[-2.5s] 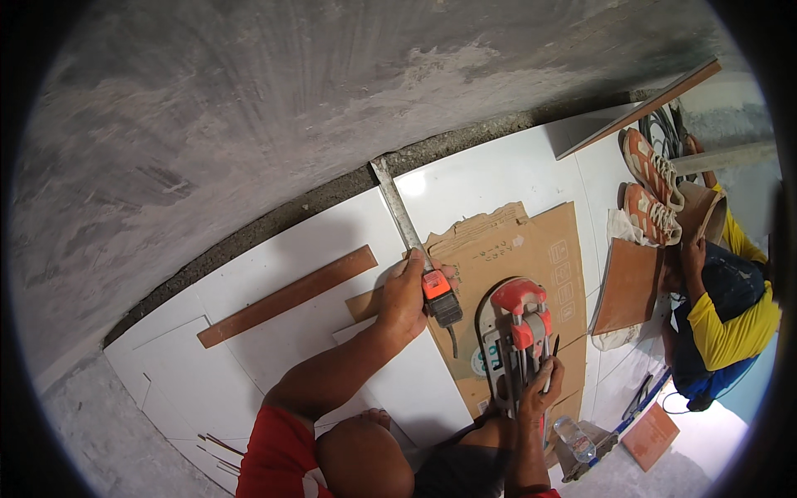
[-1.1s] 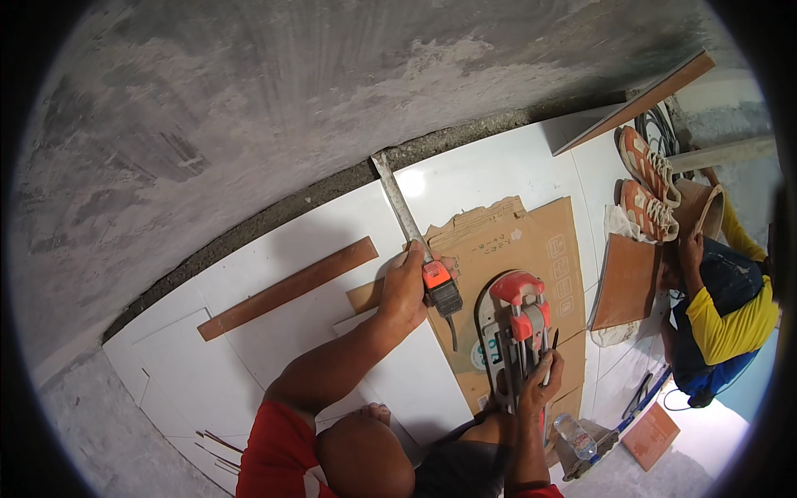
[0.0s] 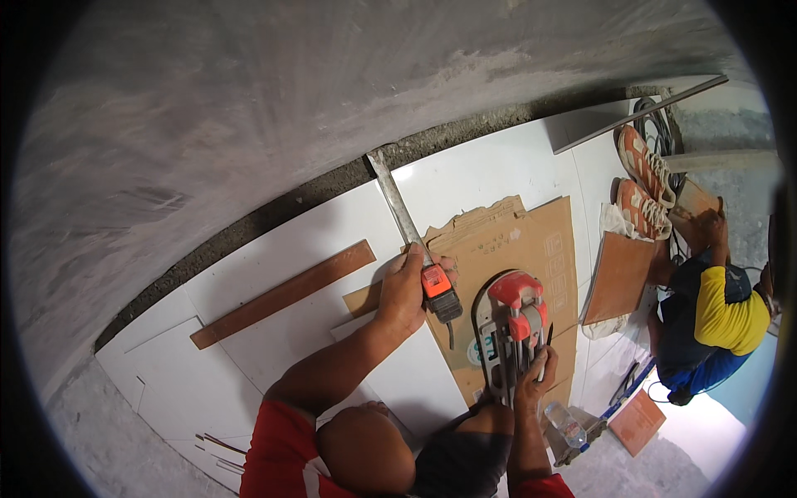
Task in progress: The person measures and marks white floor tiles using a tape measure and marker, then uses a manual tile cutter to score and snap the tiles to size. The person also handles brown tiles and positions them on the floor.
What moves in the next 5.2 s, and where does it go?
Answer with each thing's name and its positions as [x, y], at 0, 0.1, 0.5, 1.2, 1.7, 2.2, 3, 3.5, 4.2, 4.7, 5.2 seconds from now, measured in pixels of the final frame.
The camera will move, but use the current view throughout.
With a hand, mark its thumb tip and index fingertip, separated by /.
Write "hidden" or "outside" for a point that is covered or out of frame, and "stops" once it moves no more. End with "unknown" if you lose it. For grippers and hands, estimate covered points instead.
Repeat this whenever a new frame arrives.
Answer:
orange and black tape measure: [440, 293] [439, 292] [439, 291] [527, 246] [471, 228] [479, 235] [494, 244] [486, 245] [495, 244] stops
black and white marker pen: [545, 351] [545, 351] [545, 350] [538, 348] [578, 329] [594, 154] [587, 143] [590, 136] [615, 132] [615, 125] [621, 122]
large white tile with brown ribbed back: [643, 115] [643, 115] [643, 115] [643, 115] [643, 115] [649, 87] [634, 89] [632, 89] [644, 84] [640, 87] [640, 94]
left hand: [416, 244]/[435, 258] [416, 244]/[435, 258] [421, 245]/[437, 259] [524, 203]/[529, 211] [479, 184]/[482, 198] [481, 194]/[483, 207] [493, 198]/[481, 214] [485, 201]/[481, 214] [493, 198]/[486, 215] stops
right hand: [544, 353]/[543, 348] [544, 353]/[543, 347] [543, 353]/[541, 347] [531, 350]/[534, 347] [568, 325]/[569, 318] [559, 139]/[595, 139] [556, 140]/[596, 136] [557, 131]/[595, 130] [576, 112]/[616, 125] [575, 116]/[616, 123] [582, 112]/[620, 117]

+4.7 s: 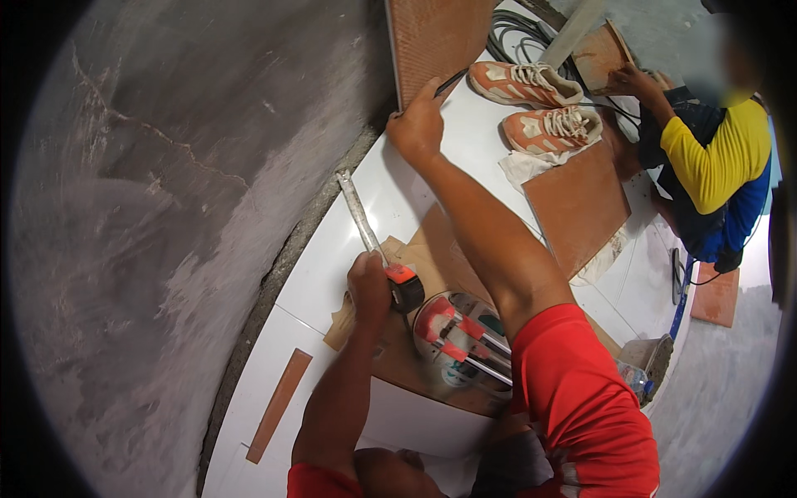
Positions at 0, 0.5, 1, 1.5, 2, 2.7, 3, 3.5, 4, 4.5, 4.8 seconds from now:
orange and black tape measure: [403, 286] [407, 289] [405, 289] [405, 288] [404, 286] [403, 284] [407, 283] [405, 280] [391, 328] [409, 371] hidden
black and white marker pen: [442, 86] [449, 76] [451, 72] [451, 90] outside hidden hidden hidden hidden hidden hidden
large white tile with brown ribbed back: [436, 27] [448, 30] [449, 26] [450, 10] [441, 13] [469, 20] [482, 31] [560, 74] [685, 275] [635, 397] [617, 431]
left hand: [375, 254]/[379, 267] [377, 255]/[382, 269] [375, 256]/[380, 269] [374, 256]/[380, 269] [375, 252]/[383, 263] [373, 251]/[379, 261] [375, 250]/[381, 260] [376, 242]/[383, 249] [376, 275]/[371, 274] [453, 280]/[462, 275] [427, 312]/[452, 291]
right hand: [399, 117]/[442, 83] [407, 104]/[447, 72] [410, 98]/[450, 67] [410, 92]/[461, 61] outside outside outside [642, 26]/[633, 29] unknown

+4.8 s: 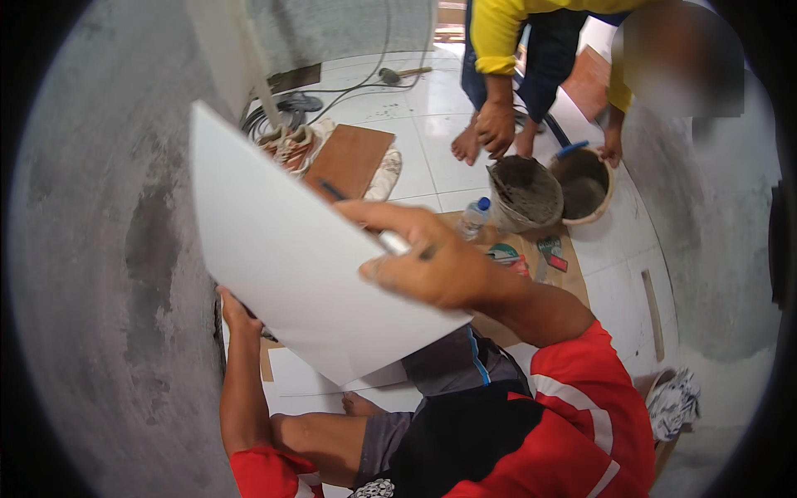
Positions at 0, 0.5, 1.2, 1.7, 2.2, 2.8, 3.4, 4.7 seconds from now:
black and white marker pen: [364, 222] [357, 299] [354, 335] [350, 346] [349, 359] stops
large white tile with brown ribbed back: [305, 255] [272, 390] [264, 447] [267, 453] [262, 437] [300, 384] [385, 294] [669, 320]
left hand: [221, 281]/[242, 272] [172, 326]/[185, 311] [155, 425]/[161, 407] [159, 444]/[165, 427] [151, 426]/[160, 410] [158, 333]/[180, 320] [295, 267]/[324, 261] [346, 276]/[346, 283]
right hand: [369, 277]/[327, 221] outside [368, 361]/[352, 343] [363, 367]/[353, 347] outside/[333, 479] [411, 438]/[382, 419] [591, 372]/[577, 355] [693, 316]/[696, 312]

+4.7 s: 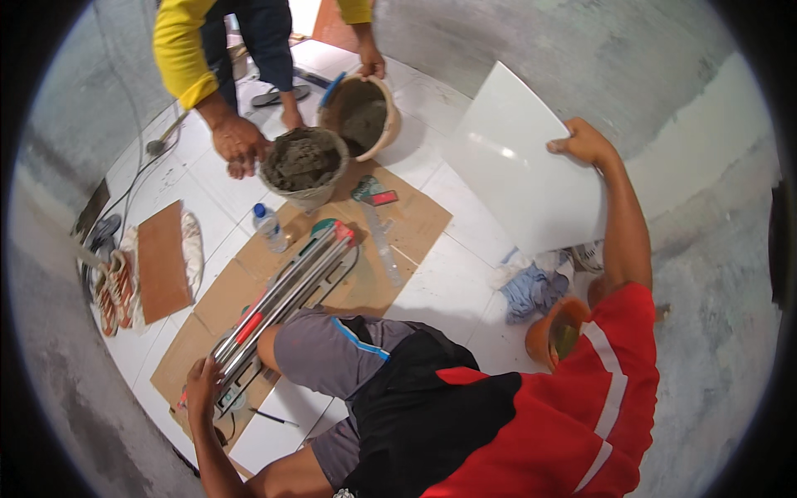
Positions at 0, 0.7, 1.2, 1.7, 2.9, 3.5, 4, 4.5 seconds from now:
large white tile with brown ribbed back: [526, 168] [516, 169] [514, 172] [511, 176] [496, 185] [482, 226] [468, 241] [468, 243]
left hand: [208, 360]/[216, 364] [207, 393]/[212, 399] [211, 394]/[214, 401] [209, 394]/[213, 400] [208, 397]/[211, 405] [213, 398]/[214, 406] [216, 403]/[218, 411] [215, 405]/[217, 416]
right hand: [550, 146]/[551, 140] [539, 165]/[543, 157] [534, 168]/[540, 161] [531, 175]/[536, 165] [519, 198]/[519, 191] [475, 261]/[469, 249] [462, 287]/[462, 258] [453, 286]/[455, 263]

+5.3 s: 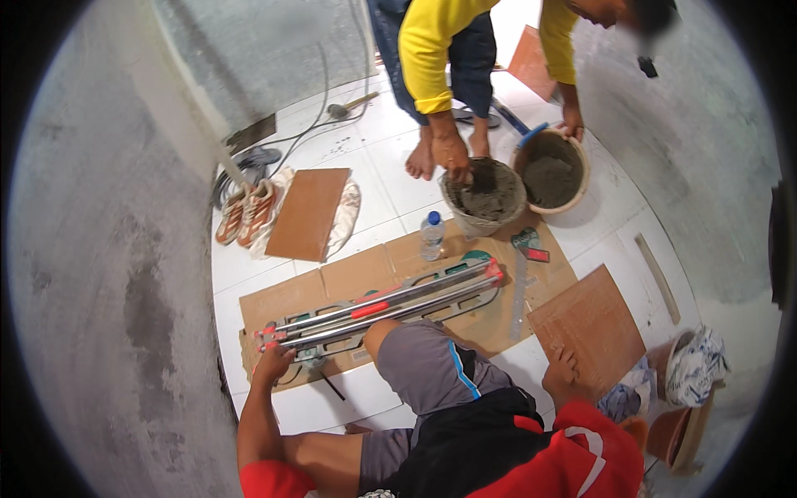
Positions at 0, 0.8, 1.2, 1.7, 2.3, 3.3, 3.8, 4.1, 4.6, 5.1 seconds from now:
left hand: [294, 351]/[290, 356] [298, 357]/[293, 362] [294, 357]/[288, 363] [288, 361]/[280, 363] [282, 373]/[273, 370] [275, 369]/[269, 363] [290, 360]/[274, 338] [271, 368]/[261, 361] [267, 384]/[256, 385] [247, 403]/[240, 405]
right hand: [552, 372]/[565, 348] [524, 367]/[524, 349] [522, 372]/[524, 343] [523, 374]/[525, 342] [511, 369]/[530, 342] [489, 377]/[511, 350] [500, 364]/[510, 348] [493, 377]/[513, 348] [499, 375]/[523, 344] [517, 362]/[530, 337]

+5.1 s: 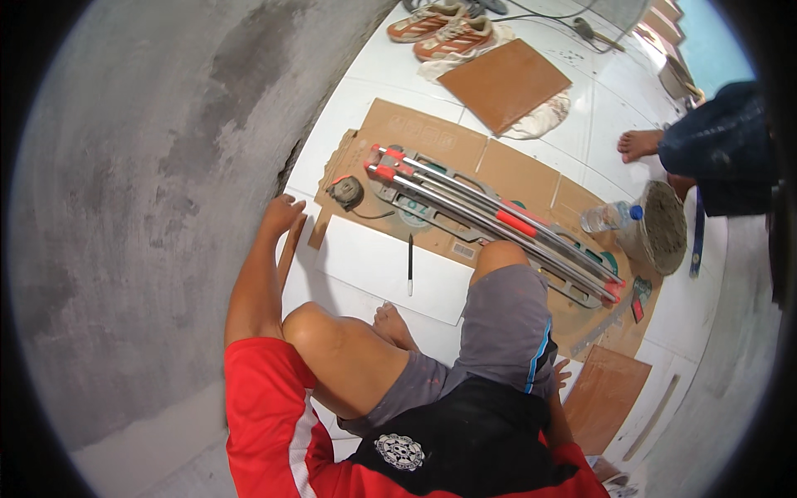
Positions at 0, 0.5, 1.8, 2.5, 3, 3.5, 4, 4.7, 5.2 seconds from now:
black and white marker pen: [411, 265] [411, 265] [447, 247] [469, 176] [471, 177] [472, 178] [469, 175] [466, 177] [455, 154]
left hand: [303, 205]/[291, 200] [390, 335]/[381, 324] [387, 349]/[373, 334] [335, 296]/[314, 268] [334, 289]/[316, 268] [334, 289]/[316, 266] stops
right hand: [541, 364]/[566, 356] [529, 253]/[529, 245] [448, 258]/[443, 251] [462, 204]/[471, 188] [462, 209]/[474, 191] [469, 203]/[474, 197] [461, 210]/[474, 197] [464, 207]/[466, 189] [449, 196]/[460, 175]

